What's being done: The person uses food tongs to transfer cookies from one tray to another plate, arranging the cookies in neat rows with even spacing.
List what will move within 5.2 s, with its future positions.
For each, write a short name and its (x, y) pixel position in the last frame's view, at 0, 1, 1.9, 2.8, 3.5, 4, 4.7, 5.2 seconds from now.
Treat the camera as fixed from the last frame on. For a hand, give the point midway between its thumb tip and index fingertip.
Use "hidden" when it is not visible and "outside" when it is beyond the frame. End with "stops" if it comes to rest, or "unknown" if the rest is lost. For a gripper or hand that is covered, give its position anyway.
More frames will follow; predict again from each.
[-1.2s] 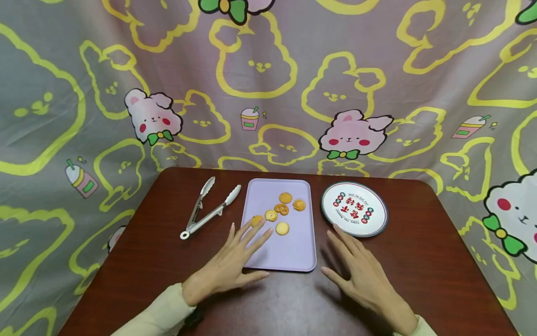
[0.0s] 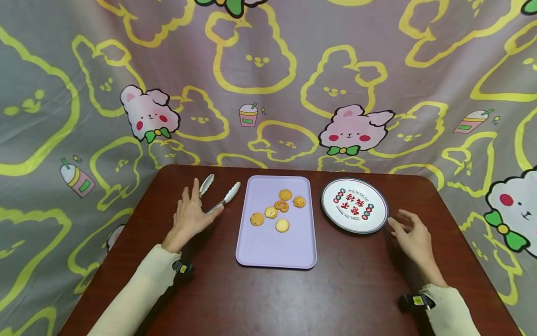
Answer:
metal food tongs with white tips: (211, 202) (209, 202) (210, 202) (213, 199) (232, 196) (247, 203) (268, 208) (275, 209)
round white plate with red characters: (355, 205) (355, 205) (350, 218) (349, 222) stops
left hand: (208, 193) (210, 201) (210, 201) (211, 198) (231, 193) (247, 199) (269, 204) (276, 207)
right hand: (395, 214) (384, 214) (381, 226) (379, 230) stops

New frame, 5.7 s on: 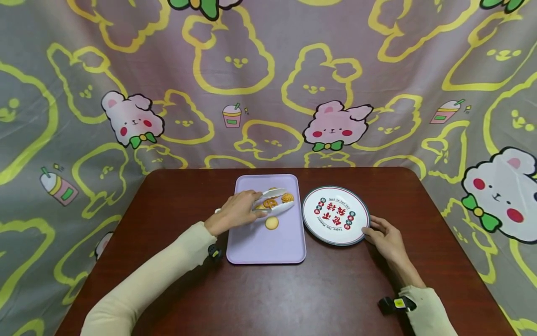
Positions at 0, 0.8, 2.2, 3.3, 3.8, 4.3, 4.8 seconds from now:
metal food tongs with white tips: (260, 204) (262, 204) (274, 198) (315, 204) (322, 206) stops
golden swirl cookie: (287, 198) (287, 199) (300, 192) (340, 201) (345, 202) stops
left hand: (265, 204) (266, 205) (276, 201) (315, 208) (321, 210) stops

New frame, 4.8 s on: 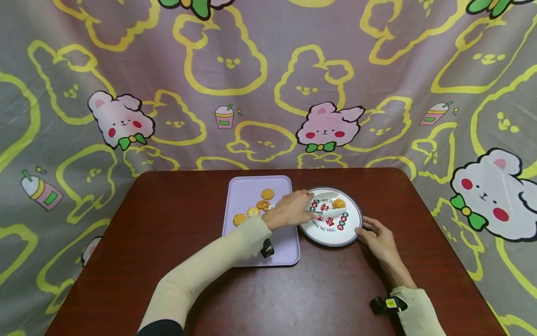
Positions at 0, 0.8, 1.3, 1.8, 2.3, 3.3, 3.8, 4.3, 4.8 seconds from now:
metal food tongs with white tips: (314, 205) (300, 200) (277, 194) (258, 194) (248, 198) (245, 202) (245, 202) (247, 202) (258, 198)
round golden-brown cookie: (267, 194) (267, 194) (267, 194) (267, 194) (267, 194) (266, 193) (268, 193) (270, 191) (282, 189)
left hand: (315, 209) (303, 200) (282, 194) (262, 195) (252, 200) (247, 208) (249, 207) (251, 204) (261, 202)

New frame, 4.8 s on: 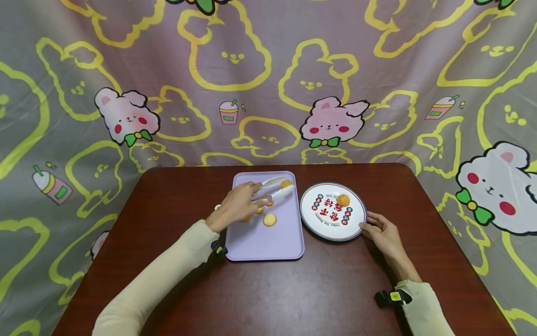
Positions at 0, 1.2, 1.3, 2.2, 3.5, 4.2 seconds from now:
metal food tongs with white tips: (262, 193) (300, 200) (301, 201) (307, 202) (304, 201) (284, 199)
round golden-brown cookie: (286, 185) (321, 195) (322, 196) (328, 199) stops
left hand: (265, 197) (299, 200) (301, 202) (305, 208) (304, 202) (285, 203)

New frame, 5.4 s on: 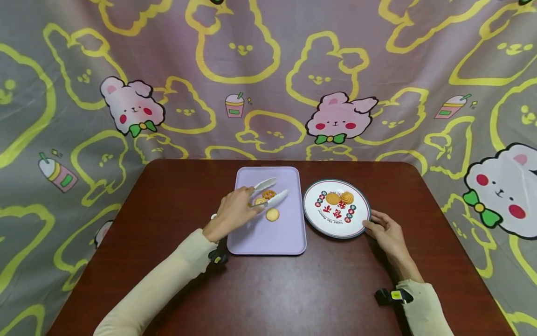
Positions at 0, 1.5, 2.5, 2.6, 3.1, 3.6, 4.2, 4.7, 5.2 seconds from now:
metal food tongs with white tips: (257, 199) (248, 204) (248, 204) (249, 203) (254, 201) (264, 199) (276, 198) (288, 199) (296, 200)
pretzel-shaped cookie: (268, 194) (268, 194) (269, 192) (271, 192) (277, 190) (287, 188) (301, 190) (311, 194) (317, 196)
left hand: (259, 202) (248, 212) (250, 210) (251, 209) (256, 204) (265, 200) (278, 201) (288, 202) (293, 204)

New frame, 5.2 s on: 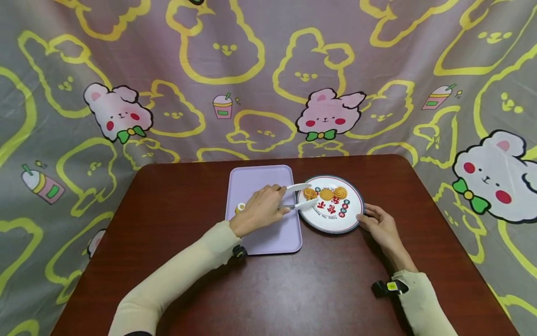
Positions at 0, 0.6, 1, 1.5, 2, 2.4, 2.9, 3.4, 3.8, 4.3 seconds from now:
metal food tongs with white tips: (289, 198) (292, 198) (292, 198) (289, 200) (278, 199) (261, 205) (247, 219) (243, 221) (242, 224) (242, 226)
left hand: (287, 202) (288, 203) (288, 204) (287, 205) (280, 202) (265, 205) (250, 219) (246, 220) (243, 225) (241, 229)

